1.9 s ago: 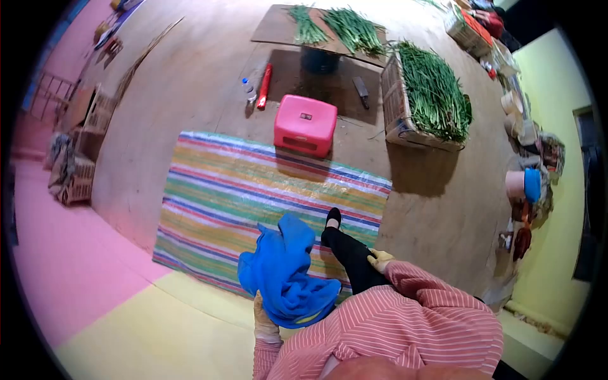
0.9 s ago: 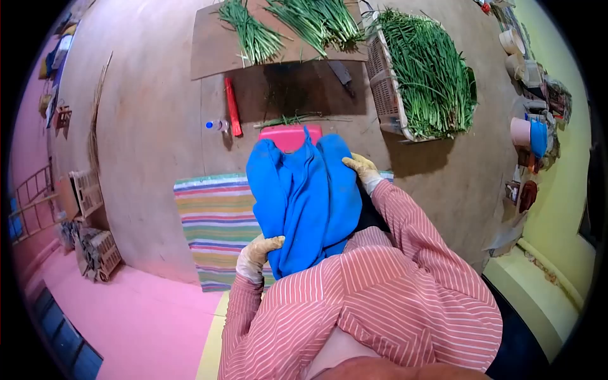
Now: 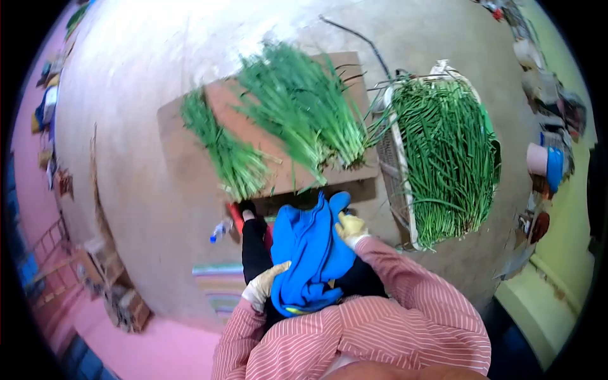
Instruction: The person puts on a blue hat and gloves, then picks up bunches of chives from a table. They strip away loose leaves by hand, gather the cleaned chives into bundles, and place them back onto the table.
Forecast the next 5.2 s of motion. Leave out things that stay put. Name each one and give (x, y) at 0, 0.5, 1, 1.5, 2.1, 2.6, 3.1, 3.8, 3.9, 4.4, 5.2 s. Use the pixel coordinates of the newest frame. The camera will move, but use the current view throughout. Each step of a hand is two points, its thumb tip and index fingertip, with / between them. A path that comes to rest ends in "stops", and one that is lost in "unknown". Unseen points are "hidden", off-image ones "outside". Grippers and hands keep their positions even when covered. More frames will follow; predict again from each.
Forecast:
blue fleece cloth with yellow patch: (310, 253) (295, 214) (288, 239) (276, 262) (269, 246) (293, 241) (287, 290) (316, 251) (315, 240) (292, 265) (299, 271)
left hand: (287, 262)/(304, 265) (282, 225)/(282, 228) (279, 235)/(289, 237) (267, 245)/(281, 236) (253, 235)/(271, 237) (240, 239)/(252, 237) (259, 231)/(262, 227) (296, 279)/(299, 255) (294, 260)/(295, 247) (273, 262)/(281, 249) (267, 262)/(264, 244)
right hand: (336, 227)/(343, 219) (323, 205)/(328, 196) (318, 220)/(324, 213) (279, 283)/(274, 257) (277, 261)/(273, 245) (322, 238)/(317, 219) (299, 292)/(299, 279) (344, 239)/(329, 229) (344, 228)/(326, 217) (298, 281)/(317, 246) (296, 278)/(297, 260)

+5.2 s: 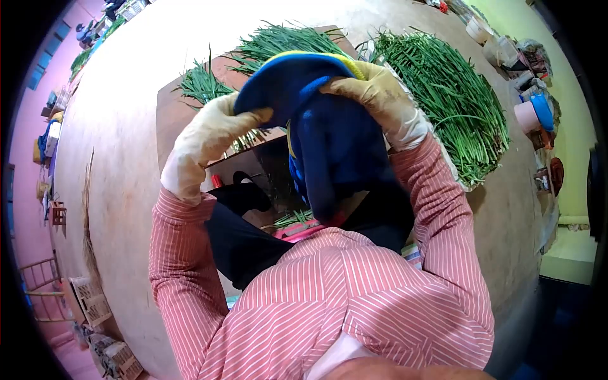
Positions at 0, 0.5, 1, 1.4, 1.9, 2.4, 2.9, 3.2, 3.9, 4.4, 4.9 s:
blue fleece cloth with yellow patch: (328, 128) (313, 116) (310, 145) (359, 123) (349, 159) (284, 185) (301, 170) (275, 165) (250, 148) (267, 152) (270, 146)
left hand: (272, 116)/(268, 105) (264, 39)/(280, 45) (302, 64)/(300, 55) (302, 211)/(283, 193) (264, 202)/(263, 206) (281, 172)/(294, 165) (209, 139)/(218, 135) (220, 107)/(221, 101) (238, 108)/(239, 95) (232, 98)/(232, 87) (249, 101)/(250, 91)
right hand: (325, 88)/(320, 74) (375, 66)/(363, 63) (333, 75)/(323, 70) (419, 52)/(416, 16) (393, 117)/(388, 98) (288, 209)/(280, 144) (332, 120)/(337, 82) (282, 115)/(280, 84) (250, 116)/(234, 109) (283, 123)/(263, 112) (269, 110)/(260, 104)

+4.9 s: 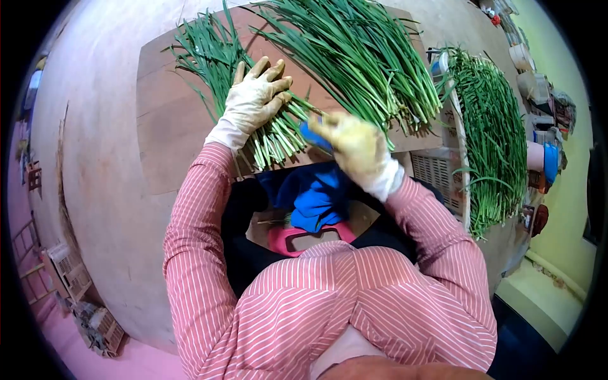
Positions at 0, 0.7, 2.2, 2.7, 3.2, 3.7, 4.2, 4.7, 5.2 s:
blue fleece cloth with yellow patch: (315, 192) (312, 192) (274, 206) (298, 207) stops
bunch of green chives: (247, 95) (247, 95) (247, 95) (247, 95) (234, 88) (265, 89) (270, 79) stops
small handful of green chives: hidden hidden hidden hidden hidden hidden (253, 124) (241, 125) (214, 156)
right hand: (324, 140)/(311, 125) (314, 115)/(304, 104) (252, 172)/(232, 164) (288, 209)/(274, 178) (245, 141)/(268, 93) (322, 100)/(342, 65) (274, 160)/(289, 146) (267, 170)/(280, 164) (296, 175)/(296, 164)

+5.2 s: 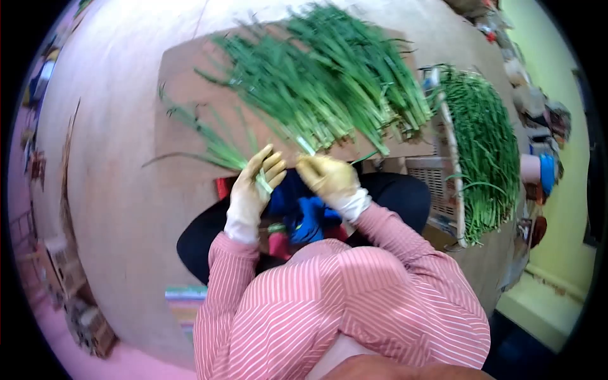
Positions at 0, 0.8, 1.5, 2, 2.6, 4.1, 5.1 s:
small handful of green chives: (226, 152) (209, 145) (219, 141) (234, 136) (240, 129) (176, 163) (215, 153)
left hand: (252, 158)/(270, 149) (245, 150)/(261, 142) (253, 150)/(270, 144) (267, 152)/(279, 158) (263, 153)/(284, 164) (196, 151)/(221, 131) (255, 151)/(266, 143)
right hand: (299, 169)/(300, 162) (297, 165)/(304, 157) (302, 159)/(304, 149) (284, 150)/(293, 140) (266, 143)/(267, 145) (307, 220)/(305, 211) (298, 150)/(309, 148)

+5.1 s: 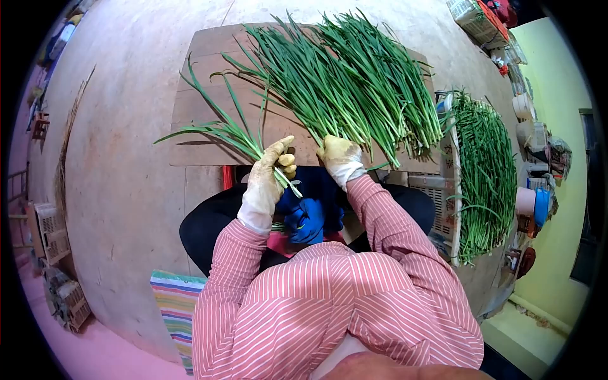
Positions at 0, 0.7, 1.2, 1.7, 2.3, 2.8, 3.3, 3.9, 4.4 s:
small handful of green chives: (237, 138) (255, 141) (258, 136) (276, 130) (275, 133) (254, 126) (266, 133) stops
left hand: (279, 143)/(289, 137) (285, 150)/(292, 146) (283, 153)/(293, 148) (293, 146)/(301, 153) (292, 143)/(307, 149) (280, 139)/(290, 137) (288, 145)/(308, 143) (288, 143)/(312, 141) (292, 149)/(308, 146)
right hand: (316, 150)/(327, 150) (301, 169)/(306, 173) (311, 153)/(315, 155) (306, 159)/(305, 164) (305, 163)/(303, 173) (314, 180)/(312, 191) (327, 171)/(331, 187) (326, 167)/(329, 162) (323, 179)/(317, 159)

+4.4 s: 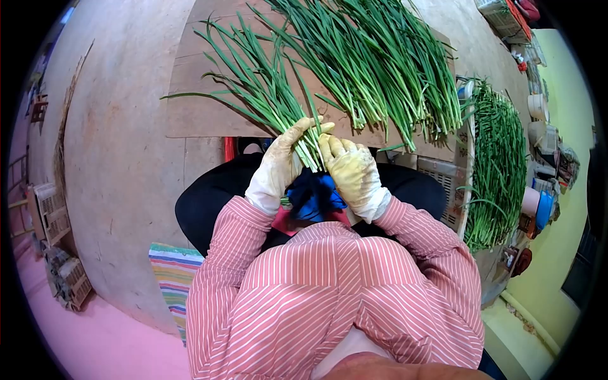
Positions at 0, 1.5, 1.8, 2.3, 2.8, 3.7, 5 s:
small handful of green chives: (278, 103) (279, 102) (278, 102) (278, 102) (270, 98) (252, 98) (333, 48)
left hand: (301, 122)/(320, 120) (297, 118)/(325, 113) (294, 115)/(317, 112) (302, 120)/(313, 115) (292, 117)/(309, 110) (276, 109)/(298, 105) (315, 128)/(314, 113)
right hand: (334, 158)/(329, 135) (318, 137)/(317, 137) (325, 132)/(322, 135) (323, 146)/(325, 142) (461, 168)/(463, 164) (326, 163)/(331, 165) (289, 96)/(266, 80)

